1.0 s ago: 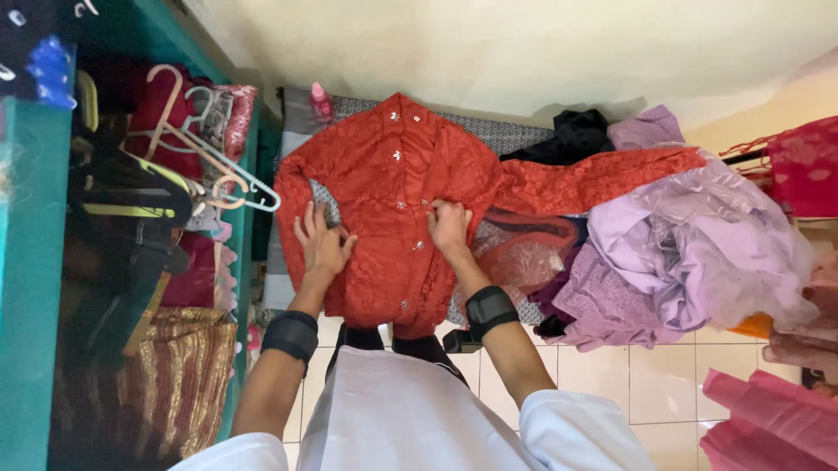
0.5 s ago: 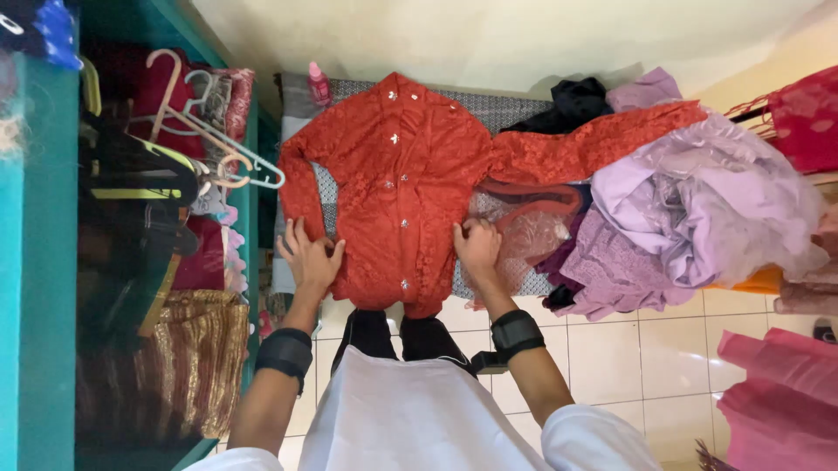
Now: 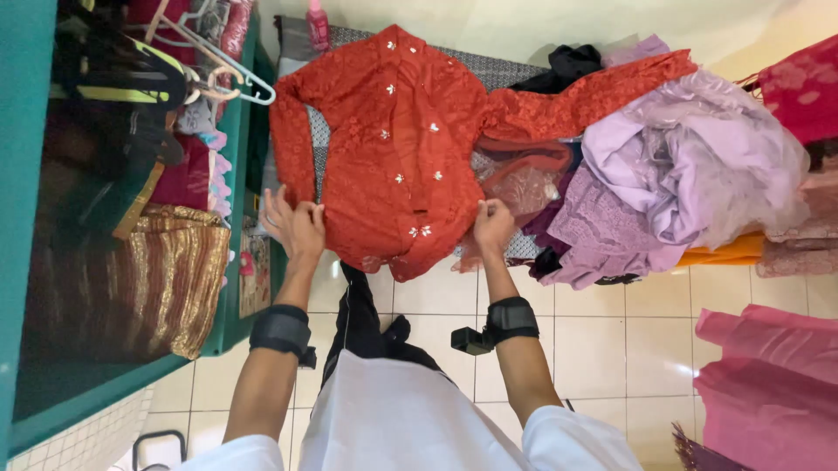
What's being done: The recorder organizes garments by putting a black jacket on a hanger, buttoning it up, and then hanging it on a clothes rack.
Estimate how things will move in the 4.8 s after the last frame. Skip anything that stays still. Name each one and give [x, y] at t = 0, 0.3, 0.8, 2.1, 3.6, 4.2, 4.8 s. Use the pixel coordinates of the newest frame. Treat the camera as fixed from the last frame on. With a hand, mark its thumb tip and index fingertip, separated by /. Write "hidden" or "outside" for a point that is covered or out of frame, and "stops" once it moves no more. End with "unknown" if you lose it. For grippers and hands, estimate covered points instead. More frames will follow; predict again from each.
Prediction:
red lace blouse: [397, 154] [396, 156] [393, 161] [385, 169] [412, 156] [405, 152] [415, 152]
left hand: [322, 212]/[314, 215] [320, 239]/[310, 241] [316, 241]/[309, 248] [335, 265]/[319, 252] [445, 70]/[439, 61] [462, 51]/[452, 45] [452, 21]/[448, 14]
right hand: [478, 204]/[482, 209] [461, 235]/[466, 241] [428, 257]/[439, 253] [424, 252]/[430, 250] [463, 116]/[464, 113] [501, 106]/[502, 93] [581, 74]/[580, 68]

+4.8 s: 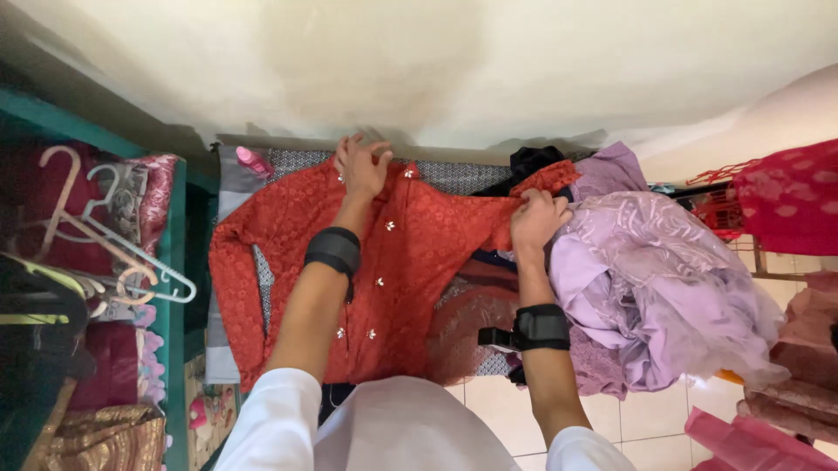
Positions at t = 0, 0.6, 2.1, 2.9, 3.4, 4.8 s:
red lace blouse: [367, 264] [353, 269] [343, 271] stops
pink spray bottle: [253, 161] [253, 161] [235, 154] [306, 240] [356, 285] [434, 318]
left hand: [387, 155]/[383, 147] [300, 240]/[294, 226] [214, 266]/[204, 251] [252, 216]/[253, 205] [314, 270]/[329, 261] [300, 353]/[287, 337]
right hand: [523, 206]/[521, 200] [387, 236]/[384, 218] [219, 167]/[213, 131] [279, 234]/[276, 230] [344, 285]/[323, 287] [421, 346]/[437, 314]

